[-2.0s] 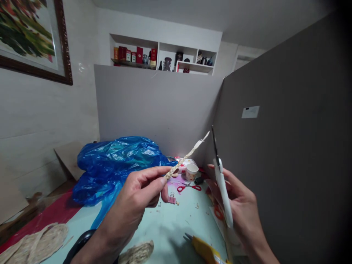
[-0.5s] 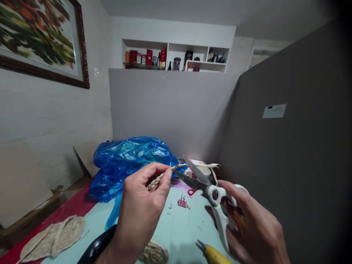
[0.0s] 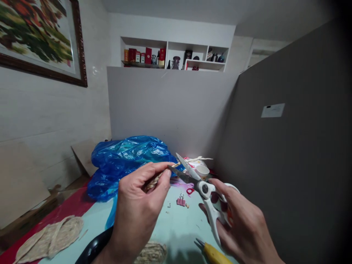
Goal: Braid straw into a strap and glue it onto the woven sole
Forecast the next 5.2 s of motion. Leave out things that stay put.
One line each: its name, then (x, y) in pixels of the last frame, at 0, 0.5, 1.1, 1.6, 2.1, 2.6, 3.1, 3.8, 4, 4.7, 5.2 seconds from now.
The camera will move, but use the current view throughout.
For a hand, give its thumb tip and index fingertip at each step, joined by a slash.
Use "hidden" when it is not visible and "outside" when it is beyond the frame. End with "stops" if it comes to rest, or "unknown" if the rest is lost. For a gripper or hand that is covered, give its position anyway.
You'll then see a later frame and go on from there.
white-handled scissors: (205, 191) (204, 191) (210, 188) (275, 173) (265, 174) (270, 175) (237, 178) (212, 185) (208, 191) (195, 199) (199, 198)
braided straw strap: (157, 180) (156, 179) (175, 173) (207, 195) (214, 197) (212, 196) (190, 177) (151, 212) (152, 213) (179, 166) (181, 172)
left hand: (170, 170)/(176, 166) (171, 172)/(176, 167) (176, 172)/(179, 173) (203, 196)/(208, 197) (204, 203)/(214, 199) (206, 198)/(206, 210) (191, 180)/(193, 191) (165, 163)/(170, 174) (164, 164)/(168, 176) (178, 175)/(180, 187) (182, 172)/(187, 180)
right hand: (216, 209)/(209, 184) (221, 212)/(209, 184) (212, 203)/(208, 185) (238, 185)/(242, 174) (238, 185)/(237, 174) (239, 184)/(240, 175) (217, 192)/(223, 181) (203, 201)/(205, 181) (200, 212)/(200, 187) (191, 232)/(190, 207) (190, 230)/(190, 209)

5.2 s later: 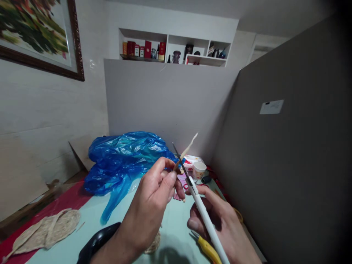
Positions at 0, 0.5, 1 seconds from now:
white-handled scissors: (195, 192) (192, 195) (188, 196)
right hand: (185, 222)/(185, 203) (180, 224)/(182, 202) (174, 229)/(181, 210)

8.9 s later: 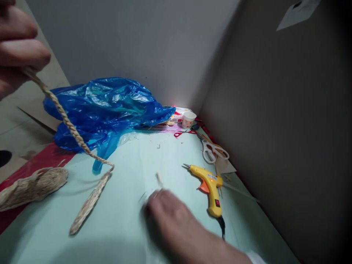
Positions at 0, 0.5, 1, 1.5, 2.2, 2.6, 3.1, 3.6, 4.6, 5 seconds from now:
braided straw strap: hidden hidden outside (31, 87) (77, 134) (139, 189) (150, 200) (148, 194) (175, 152) (175, 154)
woven straw sole: hidden hidden hidden hidden (116, 253) (166, 250) outside (202, 211) (202, 187) (204, 182)
pink binder clip: hidden (156, 163) (155, 151) stops
right hand: (156, 218)/(147, 211) (161, 167)/(160, 167) (143, 154)/(141, 140) (92, 227)/(74, 210) (153, 188)/(151, 173) (182, 172)/(169, 152) (182, 197)/(157, 163) (186, 195)/(163, 156) (201, 187)/(188, 180) (205, 188)/(191, 179)

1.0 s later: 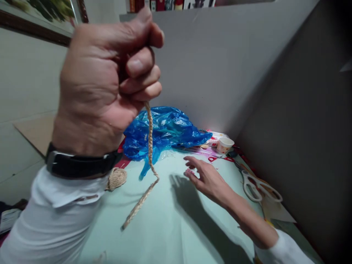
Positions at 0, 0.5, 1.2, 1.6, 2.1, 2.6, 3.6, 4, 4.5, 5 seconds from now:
braided straw strap: (150, 136) (161, 133) (159, 153) (205, 201) (215, 212) (206, 208) (225, 180) (229, 182) (193, 150) (190, 138)
woven straw sole: (139, 206) (126, 237) (190, 242) (228, 255) outside (256, 240) (253, 219) (255, 214) (235, 181) (227, 168)
left hand: (143, 19)/(160, 46) (155, 11)/(148, 7) (172, 117)/(173, 112) (198, 162)/(203, 150) (222, 220)/(250, 204) (219, 206)/(224, 195) (229, 173)/(229, 177) (198, 172)/(231, 175) (205, 180)/(208, 168) (223, 156)/(223, 152)
right hand: (184, 173)/(182, 160) (155, 222)/(146, 204) (216, 203)/(206, 192) (241, 198)/(221, 179) (244, 215)/(217, 186) (241, 218)/(213, 180) (253, 218)/(235, 208) (256, 220)/(242, 207) (232, 184)/(225, 175) (282, 193)/(274, 190)

